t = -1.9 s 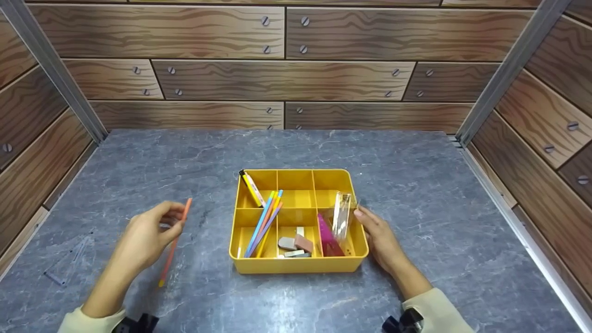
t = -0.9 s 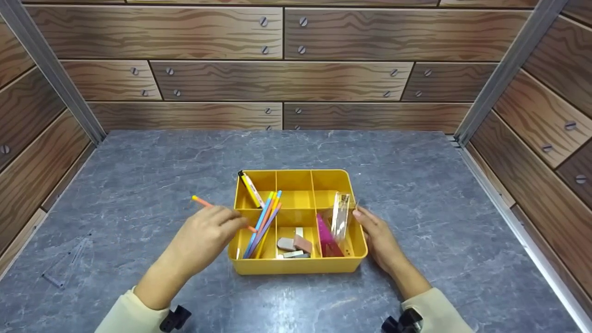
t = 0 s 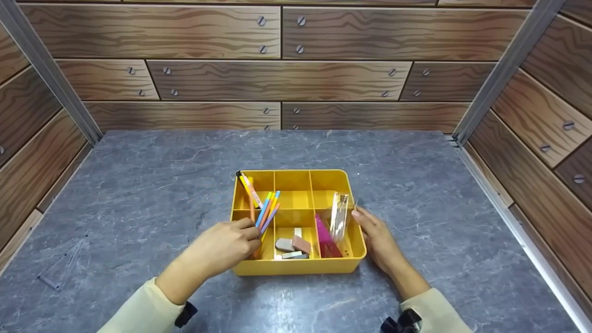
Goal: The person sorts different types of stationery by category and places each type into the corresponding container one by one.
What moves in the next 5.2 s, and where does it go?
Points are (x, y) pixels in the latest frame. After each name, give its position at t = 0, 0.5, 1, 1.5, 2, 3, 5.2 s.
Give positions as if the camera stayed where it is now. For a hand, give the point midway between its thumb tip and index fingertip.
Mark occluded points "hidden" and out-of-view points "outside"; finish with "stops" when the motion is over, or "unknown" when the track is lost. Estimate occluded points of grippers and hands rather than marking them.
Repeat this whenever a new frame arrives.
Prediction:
orange pencil with yellow cap: (253, 213) (258, 220) (252, 226) stops
left hand: (265, 248) (264, 246) (255, 237) (232, 227) (202, 221) (119, 234) unknown

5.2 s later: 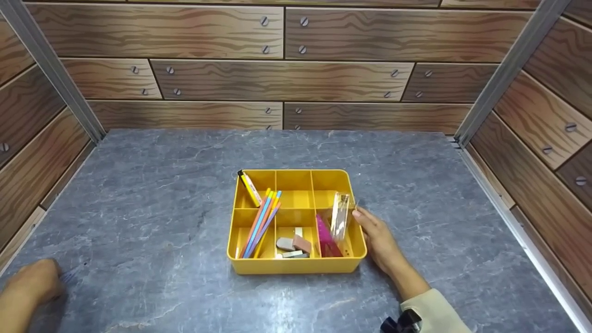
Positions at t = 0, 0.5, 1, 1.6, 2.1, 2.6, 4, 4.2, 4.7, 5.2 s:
clear triangular set square: hidden hidden (69, 271) (95, 236) (126, 222) (165, 213) (246, 207) (256, 207) (296, 212) (339, 223)

